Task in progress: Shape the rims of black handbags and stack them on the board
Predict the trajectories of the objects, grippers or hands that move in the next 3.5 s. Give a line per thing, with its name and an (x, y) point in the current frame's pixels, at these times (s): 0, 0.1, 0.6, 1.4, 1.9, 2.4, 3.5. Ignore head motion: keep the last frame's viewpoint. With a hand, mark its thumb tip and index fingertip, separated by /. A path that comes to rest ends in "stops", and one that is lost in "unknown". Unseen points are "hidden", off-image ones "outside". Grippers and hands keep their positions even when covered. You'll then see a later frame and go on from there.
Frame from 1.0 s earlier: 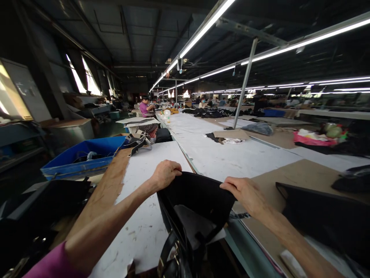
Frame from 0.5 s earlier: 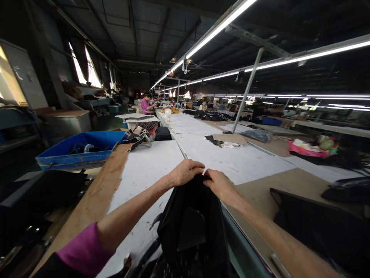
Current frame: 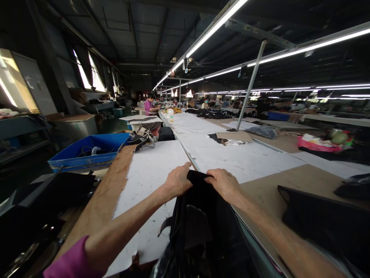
black handbag with straps: (202, 225) (206, 224) (209, 223) (200, 222) (206, 219) (209, 213) (202, 211)
left hand: (190, 184)/(192, 168) (190, 181)/(197, 175) (197, 178)/(200, 181) (195, 176)/(199, 175) (192, 214)/(182, 180) (172, 191)/(178, 183) (172, 180)/(175, 179)
right hand: (208, 179)/(208, 182) (211, 179)/(213, 184) (213, 179)/(217, 184) (197, 179)/(198, 173) (201, 178)/(197, 181) (212, 172)/(211, 174) (209, 178)/(212, 183)

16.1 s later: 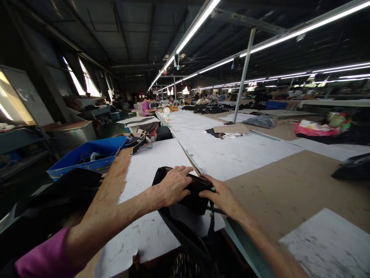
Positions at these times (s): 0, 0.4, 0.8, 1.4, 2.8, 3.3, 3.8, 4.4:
left hand: (189, 193)/(190, 187) (170, 184)/(171, 183) (169, 176)/(169, 175) (168, 175)/(175, 168) (170, 171)/(174, 172) (170, 172)/(173, 174) stops
right hand: (203, 193)/(199, 177) (202, 185)/(196, 177) (203, 182)/(197, 175) (210, 180)/(204, 177) (207, 175)/(206, 173) (206, 175)/(205, 177) (202, 175)/(202, 177) (185, 173)/(189, 179)

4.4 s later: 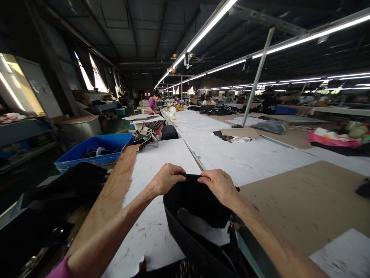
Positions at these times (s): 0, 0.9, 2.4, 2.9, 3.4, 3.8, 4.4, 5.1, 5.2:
black handbag with straps: (199, 220) (200, 222) (192, 212) (191, 209) (194, 214) (189, 208) (184, 202) stops
left hand: (184, 178)/(188, 180) (184, 175)/(187, 177) (172, 206)/(165, 182) (160, 207)/(166, 193) (163, 203)/(167, 193) (161, 198)/(162, 188) (162, 199)/(162, 188) (158, 193)/(159, 187) (158, 193)/(160, 187)
right hand: (200, 178)/(204, 185) (220, 182)/(225, 190) (201, 172)/(195, 159) (219, 177)/(219, 178) (218, 192)/(214, 183) (216, 176)/(214, 177) (203, 168)/(198, 163) (200, 174)/(199, 176) (202, 174)/(201, 177)

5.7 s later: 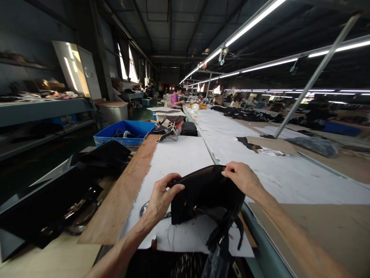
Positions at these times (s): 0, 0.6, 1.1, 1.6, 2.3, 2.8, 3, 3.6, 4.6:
black handbag with straps: (207, 197) (209, 197) (208, 196) (209, 196) (209, 197) (209, 196) (211, 197) (209, 200) (213, 213)
left hand: (182, 185)/(182, 179) (186, 182)/(189, 179) (192, 179)/(191, 180) (201, 175)/(197, 177) (205, 173)/(202, 175) (216, 169)/(213, 170) (218, 171)/(215, 172) (218, 172)/(220, 176) (223, 180)/(222, 188)
right hand: (224, 172)/(228, 177) (225, 171)/(228, 176) (225, 169)/(228, 175) (224, 169)/(229, 175) (225, 169)/(229, 174) (231, 177)/(232, 164) (242, 187)/(246, 171) (244, 179)/(240, 180) (230, 185)/(227, 182)

